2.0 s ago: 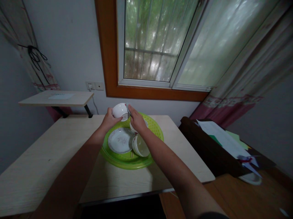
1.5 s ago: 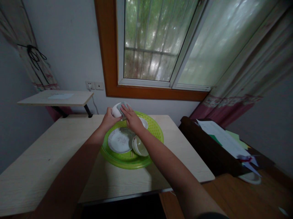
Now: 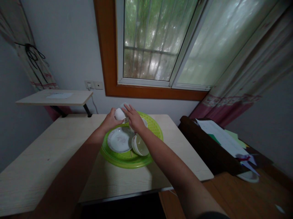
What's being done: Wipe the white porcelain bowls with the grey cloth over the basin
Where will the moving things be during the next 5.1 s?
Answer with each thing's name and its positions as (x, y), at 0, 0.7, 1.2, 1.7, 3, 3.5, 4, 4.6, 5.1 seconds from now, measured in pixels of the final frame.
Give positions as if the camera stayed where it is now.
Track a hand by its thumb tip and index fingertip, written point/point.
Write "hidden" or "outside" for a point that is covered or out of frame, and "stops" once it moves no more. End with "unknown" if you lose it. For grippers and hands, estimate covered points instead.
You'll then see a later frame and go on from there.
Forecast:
white porcelain bowl with red marks: (120, 114) (122, 111) (123, 113) (120, 113) (117, 109) (123, 111) (122, 113) (121, 113) (120, 111)
grey cloth: (125, 109) (133, 113) (133, 113) (122, 107) (124, 109) (135, 112) (132, 112) (127, 107) (128, 108)
left hand: (123, 121)/(118, 113) (122, 118)/(115, 111) (123, 121)/(118, 111) (123, 121)/(117, 113) (121, 116)/(113, 110) (123, 118)/(116, 110) (124, 120)/(118, 112) (124, 120)/(118, 112) (123, 118)/(115, 111)
right hand: (129, 118)/(121, 108) (126, 115)/(131, 105) (126, 119)/(128, 105) (122, 123)/(117, 113) (124, 118)/(124, 105) (126, 116)/(132, 106) (126, 117)/(128, 105) (128, 112)/(125, 106) (130, 111)/(126, 106)

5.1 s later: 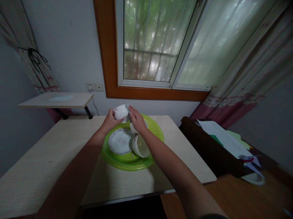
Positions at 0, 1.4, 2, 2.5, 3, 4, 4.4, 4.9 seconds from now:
grey cloth: (129, 109) (126, 108) (130, 117) (122, 109) (126, 113) (130, 118) (126, 109) (129, 110)
left hand: (123, 119)/(116, 113) (124, 121)/(118, 114) (121, 117)/(114, 112) (120, 115)/(112, 111) (119, 115)/(111, 111) (123, 119)/(115, 112) stops
right hand: (130, 113)/(127, 107) (124, 117)/(121, 109) (130, 112)/(129, 105) (123, 119)/(119, 110) (125, 117)/(125, 107) (131, 113)/(129, 107) (121, 121)/(118, 112) (130, 113)/(127, 106)

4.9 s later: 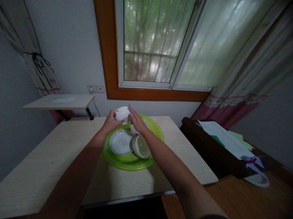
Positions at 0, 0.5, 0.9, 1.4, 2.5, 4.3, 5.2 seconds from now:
right hand: (130, 114)/(128, 107) (127, 117)/(131, 107) (128, 116)/(130, 107) (125, 119)/(123, 110) (132, 113)/(129, 108) (129, 118)/(134, 106) (126, 120)/(120, 112)

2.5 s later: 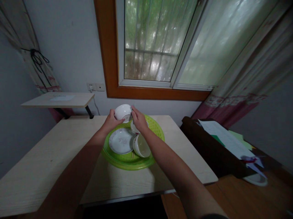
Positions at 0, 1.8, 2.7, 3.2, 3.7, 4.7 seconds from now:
grey cloth: (132, 109) (133, 112) (128, 108) (130, 109) (126, 110) (126, 109)
right hand: (132, 112)/(129, 107) (129, 117)/(134, 105) (126, 119)/(120, 111) (132, 115)/(128, 108) (125, 119)/(120, 111) (121, 120)/(116, 112)

